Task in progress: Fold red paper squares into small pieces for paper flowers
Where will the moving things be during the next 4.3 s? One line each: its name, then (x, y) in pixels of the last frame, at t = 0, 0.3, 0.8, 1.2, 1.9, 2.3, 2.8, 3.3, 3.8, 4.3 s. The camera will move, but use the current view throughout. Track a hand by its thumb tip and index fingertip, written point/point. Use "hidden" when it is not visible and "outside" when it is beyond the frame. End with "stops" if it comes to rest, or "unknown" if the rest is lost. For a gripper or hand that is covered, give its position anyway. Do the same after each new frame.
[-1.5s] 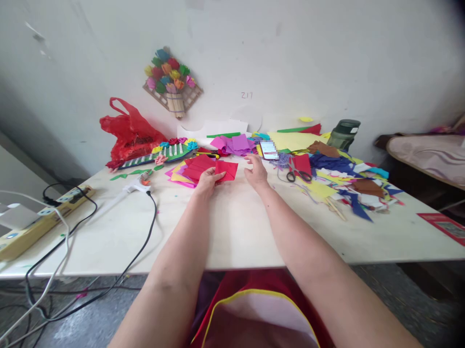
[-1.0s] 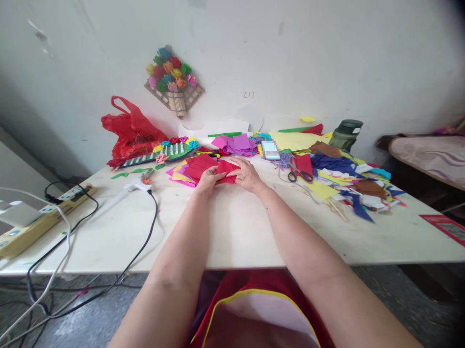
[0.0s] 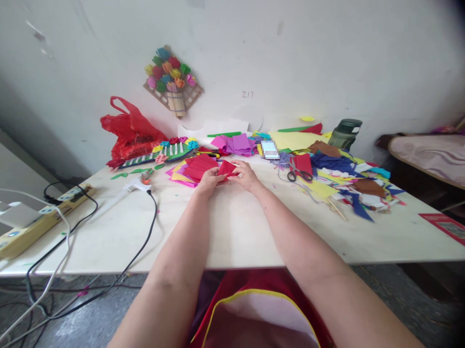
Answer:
left hand: (229, 177)/(227, 172) (228, 173)/(227, 171) (231, 176)/(231, 173) (229, 175)/(229, 172) (230, 174)/(229, 171) (232, 178)/(233, 174) (224, 167)/(228, 172) (229, 172)/(229, 174) (228, 170)/(229, 170) (225, 169)/(225, 168)
right hand: (229, 178)/(232, 178) (230, 177)/(233, 178) (232, 178)/(236, 179) (233, 175)/(235, 176) (243, 162)/(242, 167) (235, 175)/(238, 176) (234, 173)/(239, 174) (233, 170)/(238, 173) (235, 163)/(233, 172) (233, 172)/(234, 177)

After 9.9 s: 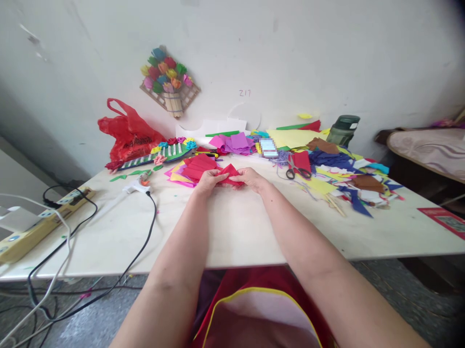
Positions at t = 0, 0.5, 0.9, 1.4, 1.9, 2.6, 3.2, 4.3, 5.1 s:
left hand: (230, 175)/(229, 176) (229, 178)/(228, 176) (225, 177)/(224, 173) (223, 176)/(223, 173) (222, 174)/(223, 172) (228, 179)/(226, 171) (231, 179)/(228, 171) (221, 164)/(223, 171) (223, 168)/(222, 170)
right hand: (229, 179)/(232, 179) (232, 175)/(233, 174) (232, 173)/(231, 171) (235, 174)/(231, 171) (240, 171)/(232, 173) (232, 174)/(238, 179) (233, 171)/(236, 180) (229, 172)/(232, 176) (231, 180)/(228, 174)

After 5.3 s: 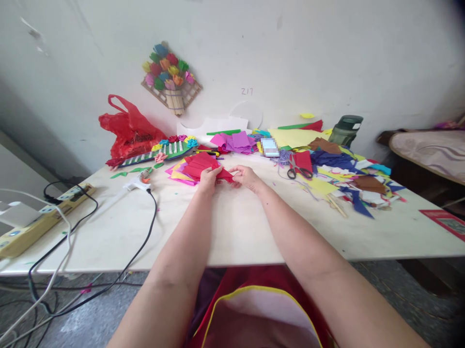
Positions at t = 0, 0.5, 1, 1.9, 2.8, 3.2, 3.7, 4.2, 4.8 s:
left hand: (223, 167)/(222, 169) (224, 166)/(223, 169) (225, 165)/(222, 167) (232, 177)/(230, 177) (225, 178)/(228, 173) (224, 177)/(226, 172) (221, 173)/(227, 172) (225, 176)/(228, 171) (227, 170)/(227, 176)
right hand: (232, 180)/(228, 172) (233, 177)/(228, 171) (235, 167)/(236, 170) (232, 176)/(237, 177) (237, 175)/(234, 172) (238, 175)/(235, 172) (239, 175)/(236, 173) (235, 171)/(237, 175) (233, 175)/(233, 172)

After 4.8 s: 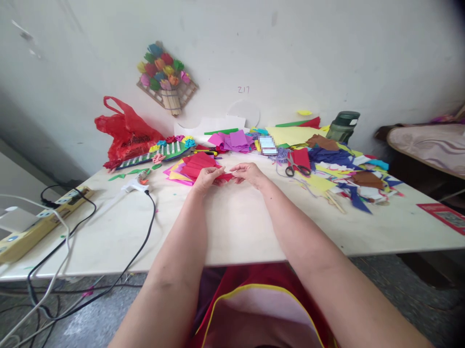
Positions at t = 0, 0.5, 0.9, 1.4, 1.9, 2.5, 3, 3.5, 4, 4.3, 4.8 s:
right hand: (231, 174)/(230, 171) (236, 166)/(234, 172) (238, 171)/(234, 168) (235, 174)/(232, 171) (236, 173)/(232, 171) (239, 168)/(235, 167) (227, 169)/(229, 173) (232, 168)/(234, 171) (237, 165)/(239, 169) (235, 167)/(238, 171) (230, 168)/(232, 173)

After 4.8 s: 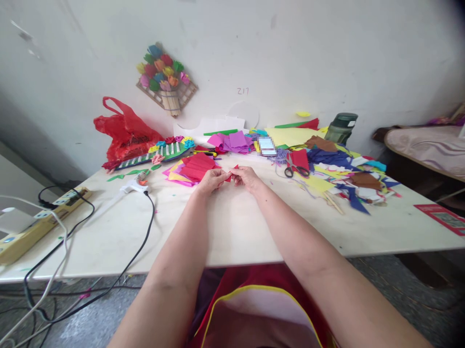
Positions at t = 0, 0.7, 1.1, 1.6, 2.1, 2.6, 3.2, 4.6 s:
red paper square: (231, 175) (233, 177) (233, 174) (229, 179) (231, 177) (233, 171) (229, 173) (248, 165)
left hand: (232, 174)/(227, 180) (235, 175)/(229, 181) (231, 173)/(223, 182) (230, 172)/(228, 180) (231, 173)/(227, 182) (225, 169)/(220, 178) (215, 162)/(214, 172) (203, 180)/(202, 174)
right hand: (230, 169)/(232, 173) (234, 167)/(237, 173) (236, 165)/(239, 172) (232, 167)/(235, 175) (234, 166)/(236, 174) (239, 163)/(240, 170) (236, 174)/(240, 177) (250, 168)/(249, 169)

